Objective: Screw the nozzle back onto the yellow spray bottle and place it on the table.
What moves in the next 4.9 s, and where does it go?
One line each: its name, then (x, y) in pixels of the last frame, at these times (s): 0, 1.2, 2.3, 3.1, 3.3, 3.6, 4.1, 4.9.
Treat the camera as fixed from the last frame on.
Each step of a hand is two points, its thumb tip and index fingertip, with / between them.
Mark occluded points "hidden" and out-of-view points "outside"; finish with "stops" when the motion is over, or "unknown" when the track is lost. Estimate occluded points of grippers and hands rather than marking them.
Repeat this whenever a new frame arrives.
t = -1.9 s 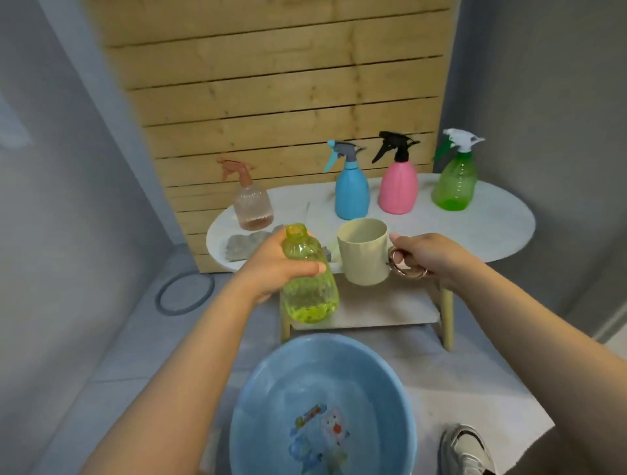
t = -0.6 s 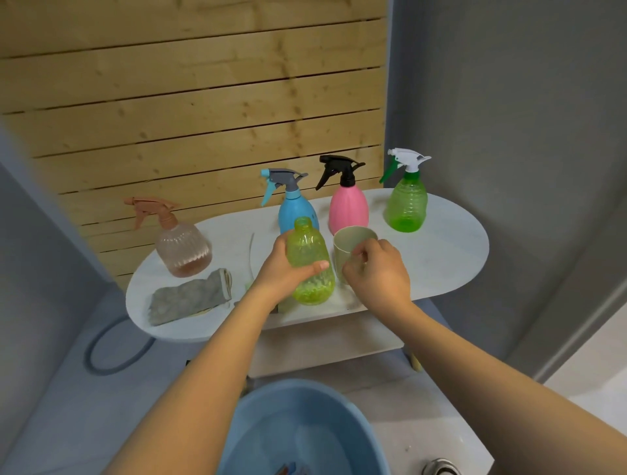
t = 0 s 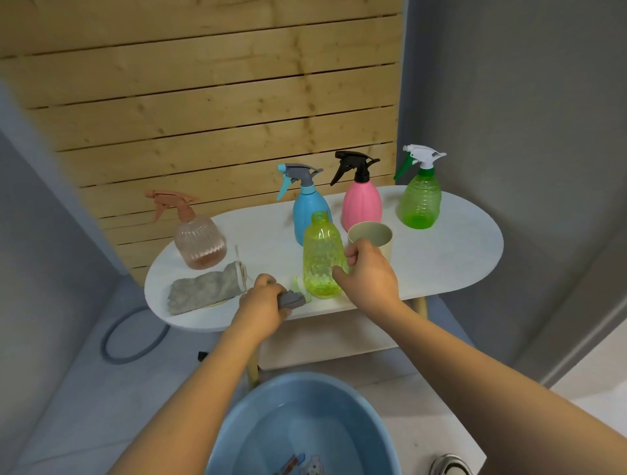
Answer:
gray spray nozzle with pale green trigger: (288, 299) (281, 58) (313, 176) (322, 193) (326, 195) (326, 199) (318, 206) (322, 198)
left hand: (290, 308)/(285, 291) (278, 67)/(289, 75) (312, 189)/(316, 188) (330, 215)/(301, 193) (327, 216)/(313, 203) (321, 217)/(313, 203) (317, 230)/(316, 215) (321, 237)/(309, 203)
right hand: (335, 264)/(347, 250) (321, 186)/(312, 176) (332, 201)/(334, 189) (325, 202)/(339, 215) (345, 183)/(336, 199) (330, 216)/(319, 208) (315, 219)/(317, 206) (301, 216)/(307, 220)

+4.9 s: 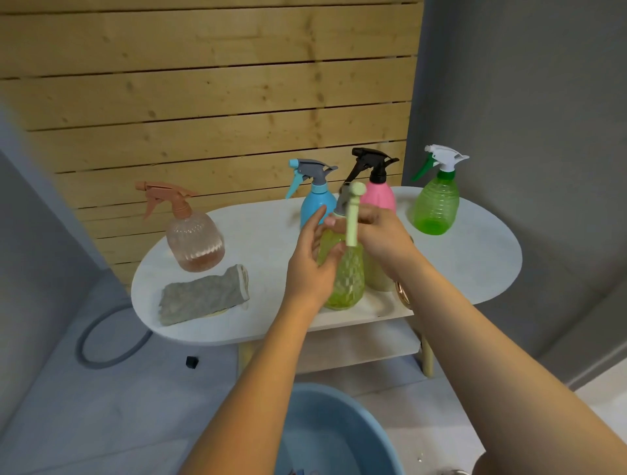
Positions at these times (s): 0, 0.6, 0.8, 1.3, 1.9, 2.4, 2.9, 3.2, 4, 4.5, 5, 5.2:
yellow translucent spray bottle: (343, 272) (339, 273) (339, 270) (342, 269) (340, 270) (341, 271) (339, 271) (337, 273) (333, 271) (333, 267) (330, 261) (327, 263)
gray spray nozzle with pale green trigger: (348, 201) (344, 204) (347, 202) (338, 194) (339, 201) (338, 194) (344, 194) (345, 195) (350, 196) (350, 192) (335, 194) (322, 208)
left hand: (341, 243)/(328, 206) (335, 215)/(340, 195) (336, 213)/(338, 195) (344, 252)/(331, 218) (345, 252)/(333, 222) (344, 253)/(329, 220) (344, 255)/(333, 223) (343, 252)/(329, 219) (332, 257)/(332, 222) (339, 190)/(363, 171) (357, 179)/(349, 198) (343, 205)/(340, 186)
right hand: (322, 220)/(329, 225) (325, 221)/(338, 216) (340, 226)/(335, 204) (322, 221)/(339, 206) (335, 213)/(332, 215) (323, 215)/(331, 207) (323, 222)/(350, 211) (323, 217)/(330, 203) (319, 219)/(346, 216) (325, 219)/(336, 210) (325, 223)/(324, 211) (324, 224)/(323, 211)

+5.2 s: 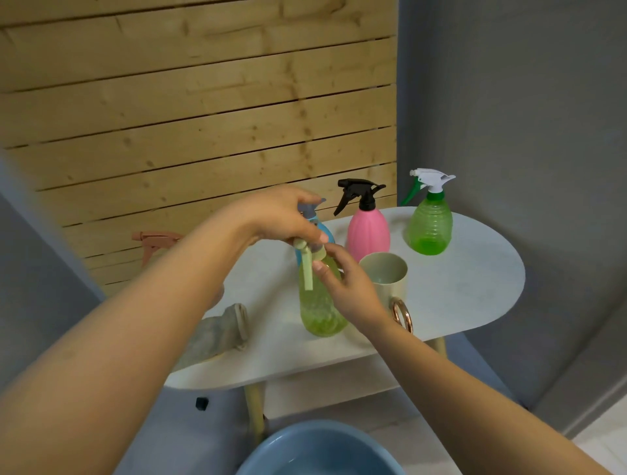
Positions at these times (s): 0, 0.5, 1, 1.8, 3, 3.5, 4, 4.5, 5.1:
yellow translucent spray bottle: (320, 299) (319, 297) (320, 297) (320, 296) (316, 303) (316, 303) (319, 305) (317, 305) (308, 301)
gray spray nozzle with pale green trigger: (309, 246) (311, 220) (324, 230) (309, 232) (308, 224) (321, 230) (310, 244) (300, 239) (291, 233)
left hand: (328, 242)/(326, 221) (314, 226)/(330, 215) (307, 240)/(330, 229) (314, 236)/(305, 235) (311, 242)/(319, 198) (321, 239)/(343, 226) (338, 222)/(331, 250) (303, 252)/(316, 229) (283, 237)/(286, 225)
right hand: (313, 259)/(313, 246) (310, 259)/(308, 246) (312, 263)/(310, 250) (307, 266)/(311, 246) (293, 291)/(301, 258) (296, 293)/(301, 261) (298, 295)/(301, 260) (298, 296)/(298, 261) (287, 288)/(290, 258)

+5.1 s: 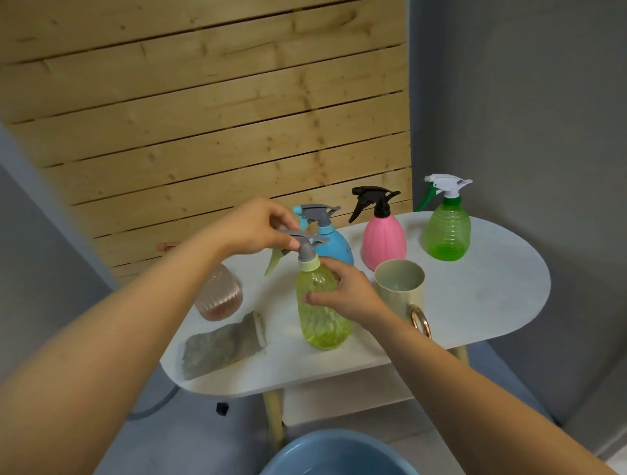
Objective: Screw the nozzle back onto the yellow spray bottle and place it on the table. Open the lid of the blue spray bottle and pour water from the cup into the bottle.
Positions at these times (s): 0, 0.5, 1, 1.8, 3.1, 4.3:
yellow translucent spray bottle: (321, 309) (273, 272) stops
gray spray nozzle with pale green trigger: (303, 242) (251, 216) (256, 216) (239, 218) stops
blue spray bottle: (335, 250) (335, 250) (335, 250) (321, 308) (355, 380) (341, 365)
gray spray nozzle with blue trigger: (317, 214) (317, 214) (317, 214) (283, 253) (271, 374) (297, 336)
left hand: (295, 246)/(299, 234) (243, 211)/(249, 202) (268, 204)/(269, 184) (270, 241)/(270, 248) (261, 359)/(262, 378) (325, 383)/(306, 324)
right hand: (300, 296)/(303, 266) (247, 258)/(257, 235) (284, 262)/(294, 246) (293, 323)/(306, 268) (321, 419)/(316, 343) (314, 354)/(329, 326)

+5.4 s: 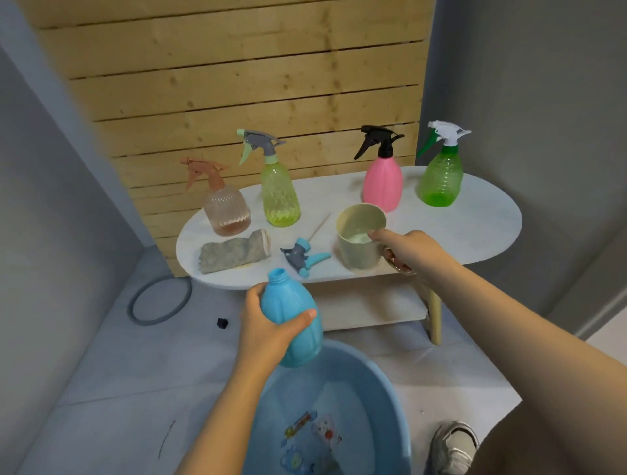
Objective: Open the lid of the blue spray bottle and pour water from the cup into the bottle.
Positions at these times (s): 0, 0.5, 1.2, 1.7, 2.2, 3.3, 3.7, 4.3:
cream cup with gold ring handle: (361, 236) (333, 374) (328, 419) (319, 403) (305, 369) (299, 361) (298, 361) (296, 357)
blue spray bottle: (292, 318) (278, 433) (286, 448) (290, 444) (297, 426) (297, 422) stops
left hand: (314, 315)/(274, 288) (295, 426)/(270, 414) (304, 430)/(269, 427) (313, 443)/(277, 425) (320, 428)/(284, 407) (320, 426)/(286, 403) stops
right hand: (369, 235)/(388, 258) (334, 382)/(355, 393) (331, 426)/(342, 437) (325, 403)/(344, 414) (315, 374)/(339, 386) (306, 371)/(333, 380) stops

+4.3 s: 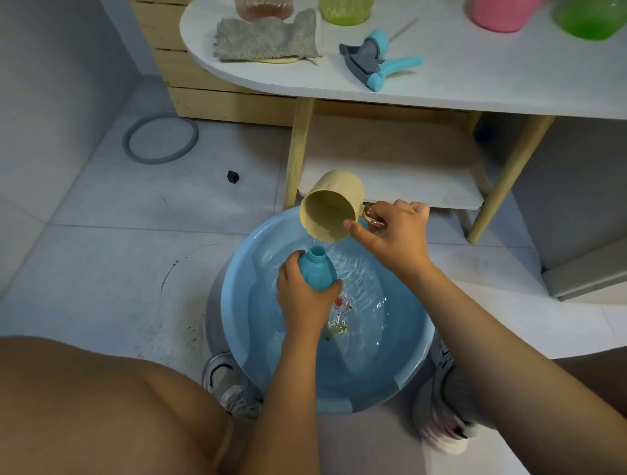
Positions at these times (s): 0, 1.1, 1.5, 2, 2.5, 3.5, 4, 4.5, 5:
cream cup with gold ring handle: (332, 205) (332, 199) (330, 195) (336, 192) (363, 260) (342, 243) (330, 218) (329, 210) (328, 206)
blue spray bottle: (317, 272) (320, 269) (318, 270) (318, 269) (304, 280) (309, 285) (316, 276) stops
left hand: (342, 279)/(305, 251) (346, 275)/(307, 248) (344, 275)/(305, 248) (345, 274)/(295, 245) (332, 282)/(293, 263) (333, 291)/(300, 267) (343, 281)/(311, 257) stops
right hand: (348, 217)/(375, 231) (348, 217)/(375, 225) (349, 218)/(377, 221) (351, 212)/(381, 225) (360, 265)/(377, 284) (355, 245)/(379, 255) (345, 228)/(376, 239) (342, 226)/(372, 233) (345, 222)/(373, 227)

